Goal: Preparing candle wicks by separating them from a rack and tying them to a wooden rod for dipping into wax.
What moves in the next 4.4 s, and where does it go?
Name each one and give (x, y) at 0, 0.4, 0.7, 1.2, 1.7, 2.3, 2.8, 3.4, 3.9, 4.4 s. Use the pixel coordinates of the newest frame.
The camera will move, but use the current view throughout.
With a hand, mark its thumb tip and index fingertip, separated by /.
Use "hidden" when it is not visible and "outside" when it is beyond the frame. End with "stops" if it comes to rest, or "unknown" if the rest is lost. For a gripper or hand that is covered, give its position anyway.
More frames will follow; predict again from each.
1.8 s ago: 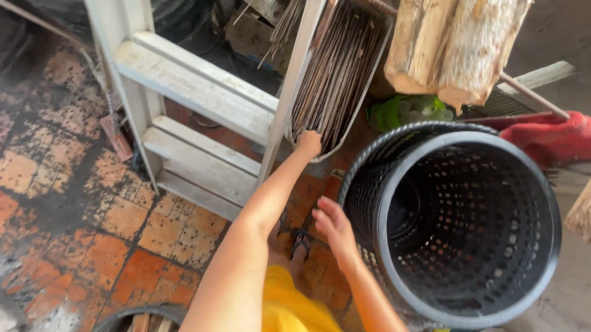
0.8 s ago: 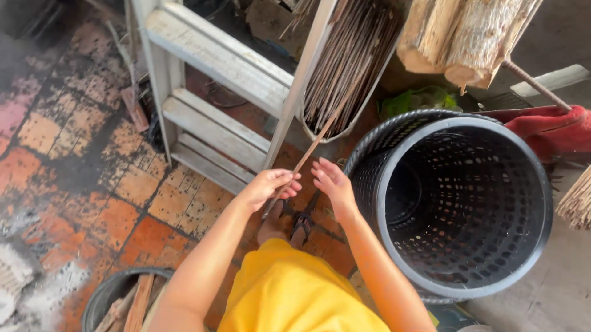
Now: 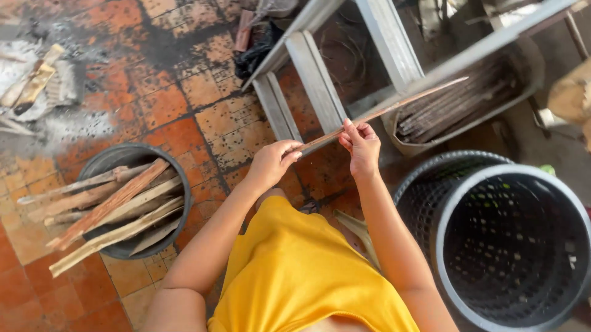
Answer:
brown wooden rod: (369, 115) (238, 49) (116, 40) (39, 38) outside outside outside outside outside outside
left hand: (299, 152)/(302, 146) (177, 121)/(189, 129) (56, 115)/(74, 127) (18, 118)/(37, 125) outside outside outside outside outside outside
right hand: (348, 121)/(350, 127) (196, 99)/(203, 106) (135, 30)/(140, 36) (37, 67)/(49, 72) outside outside outside outside outside outside

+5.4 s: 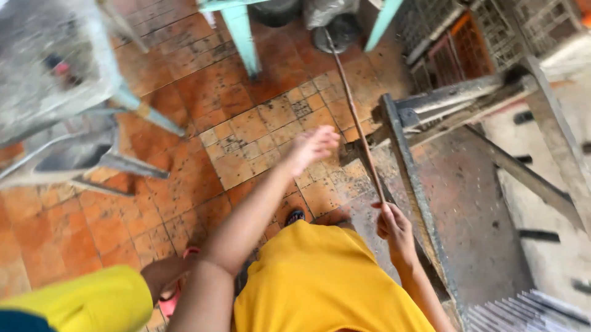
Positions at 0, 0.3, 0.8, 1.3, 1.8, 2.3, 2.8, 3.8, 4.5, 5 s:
brown wooden rod: (356, 120) (445, 108) (549, 188) (548, 294) (541, 330) outside (580, 321) outside outside outside
bunch of white wicks: hidden hidden (525, 326) (525, 326) (525, 326) (525, 326) (525, 326) outside outside outside
left hand: (322, 131)/(332, 130) (438, 137)/(440, 135) (543, 198)/(533, 196) (539, 300)/(529, 293) outside/(532, 327) outside (572, 319)/(567, 322) (570, 203)/(566, 199) outside outside
right hand: (387, 207)/(374, 206) (410, 207)/(397, 206) (486, 260)/(508, 270) (447, 313)/(433, 309) outside outside outside outside outside outside

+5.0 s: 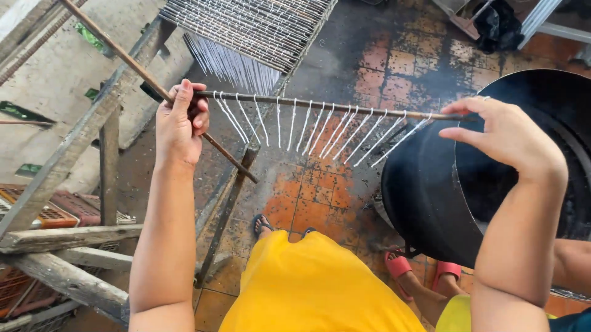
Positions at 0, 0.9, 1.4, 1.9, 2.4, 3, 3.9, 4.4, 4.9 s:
brown wooden rod: (162, 92) (201, 85) (191, 86) (221, 90) (162, 148) (159, 143) (156, 148) (167, 147) (232, 141)
dark wooden rod: (319, 105) (346, 107) (313, 95) (248, 106) (286, 97) (279, 106) (278, 116) (276, 115) (274, 99)
bunch of white wicks: (319, 129) (295, 122) (266, 110) (279, 115) (312, 124) (299, 132) (296, 138) (295, 135) (295, 144)
left hand: (188, 83)/(201, 90) (223, 85)/(234, 89) (214, 72)/(221, 75) (264, 110)/(267, 107) (150, 152)/(151, 147) (155, 145)/(153, 141) (150, 150)/(146, 147) (159, 151)/(157, 146) (197, 165)/(195, 159)
right hand: (438, 133)/(441, 114) (315, 105)/(314, 98) (364, 111)/(365, 105) (300, 111)/(298, 107) (341, 107)/(341, 107) (329, 113)/(331, 114) (322, 121)/(325, 122) (321, 124)/(313, 119) (297, 117)/(294, 110)

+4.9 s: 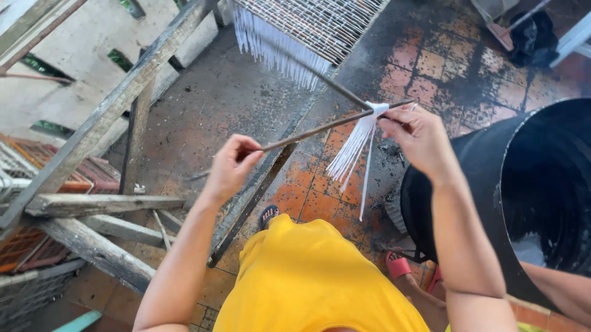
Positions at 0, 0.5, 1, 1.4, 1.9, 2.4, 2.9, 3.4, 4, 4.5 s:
brown wooden rod: (300, 136) (293, 78) (222, 85) (163, 90) (86, 96) (165, 133) (195, 89) (156, 61) (143, 79) (123, 67)
dark wooden rod: (356, 100) (289, 121) (240, 197) (161, 257) (164, 277) (113, 246) stops
bunch of white wicks: (356, 146) (278, 168) (130, 142) (98, 150) (96, 160) (151, 111) (181, 88) (233, 109) (253, 116) (248, 103)
left hand: (260, 156)/(260, 149) (266, 138)/(264, 137) (105, 121)/(125, 120) (53, 127)/(84, 129) (74, 138)/(97, 136) (164, 123)/(165, 108) (191, 85)/(195, 95) (253, 79)/(260, 70) (247, 90)/(252, 86) (181, 90)/(190, 83)
right hand: (381, 123)/(378, 115) (362, 158)/(360, 150) (304, 217)/(297, 209) (155, 256)/(153, 244) (142, 262)/(141, 256) (196, 209)/(196, 209) (280, 107)/(275, 108) (265, 66)/(269, 57) (261, 85)/(257, 80) (249, 84)/(248, 79)

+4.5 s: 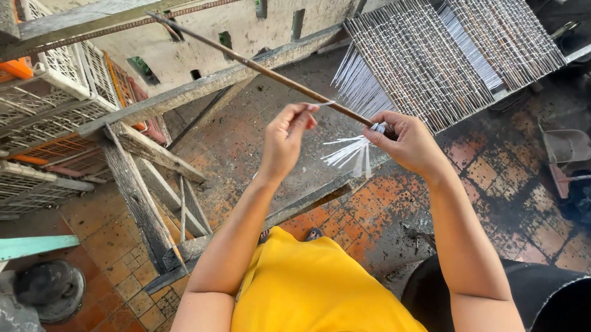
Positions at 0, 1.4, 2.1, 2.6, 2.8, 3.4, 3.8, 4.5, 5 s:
brown wooden rod: (275, 76) (245, 104) (255, 115) (260, 118) (256, 120) (258, 119) (262, 115) (261, 116) (258, 121)
bunch of white wicks: (355, 151) (320, 154) (334, 162) (329, 170) (329, 170) (328, 170) (331, 165) (328, 169) (319, 169)
single white wick: (316, 105) (178, 101) (190, 123) (170, 103) (181, 135) (189, 130) (179, 110) (173, 121) (205, 119)
left hand: (308, 114)/(317, 112) (291, 161)/(286, 151) (251, 126)/(259, 131) (187, 118)/(185, 114) (256, 136)/(254, 130) (220, 123)/(223, 116) (235, 125)/(231, 115) (250, 120)/(250, 125) (242, 123)/(247, 116)
right hand: (366, 138)/(366, 132) (336, 145)/(337, 142) (347, 155)/(348, 151) (351, 158)/(353, 158) (349, 158)/(351, 158) (349, 158)/(351, 157) (348, 157)/(350, 155) (344, 158)/(347, 157) (341, 163)/(342, 160)

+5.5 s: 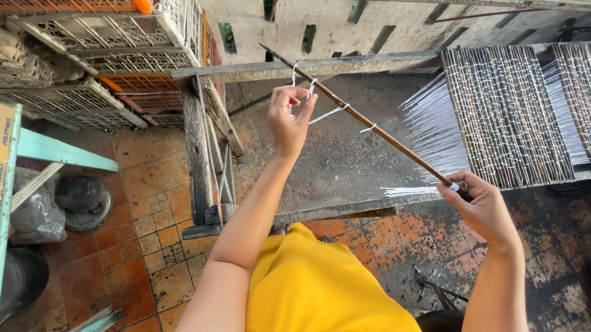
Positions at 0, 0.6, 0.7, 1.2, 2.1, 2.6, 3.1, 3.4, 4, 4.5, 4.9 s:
brown wooden rod: (365, 121) (367, 120) (366, 122) (364, 124) (372, 123) (380, 121) (369, 127) (367, 130) (364, 134) (375, 115) (363, 95)
bunch of white wicks: (416, 191) (415, 194) (415, 194) (410, 195) (414, 195) (419, 197) (411, 200) (410, 201) (408, 201) (410, 196) (415, 184)
single white wick: (294, 76) (284, 95) (284, 96) (296, 84) (307, 81) (301, 89) (304, 82) (290, 99) (298, 86) (304, 79) (312, 47)
single white wick: (368, 129) (353, 149) (354, 145) (349, 152) (356, 151) (364, 137) (352, 154) (355, 145) (348, 155) (357, 142) (357, 115)
left hand: (314, 95)/(308, 95) (331, 104)/(328, 106) (329, 104)/(326, 104) (327, 106)/(327, 101) (323, 104)/(326, 96) (338, 112)/(336, 109) (336, 113)/(339, 108) (319, 103)/(322, 89) (330, 111)/(324, 84) (310, 124)/(323, 115) (420, 188)/(427, 172)
right hand: (440, 191)/(441, 190) (443, 192)/(442, 191) (441, 192)/(442, 191) (440, 192)/(442, 194) (446, 196)/(446, 195) (448, 197)/(450, 196) (443, 201)/(444, 200) (439, 203)/(440, 203) (435, 205)/(433, 203) (440, 197)/(445, 191) (433, 188)/(440, 176)

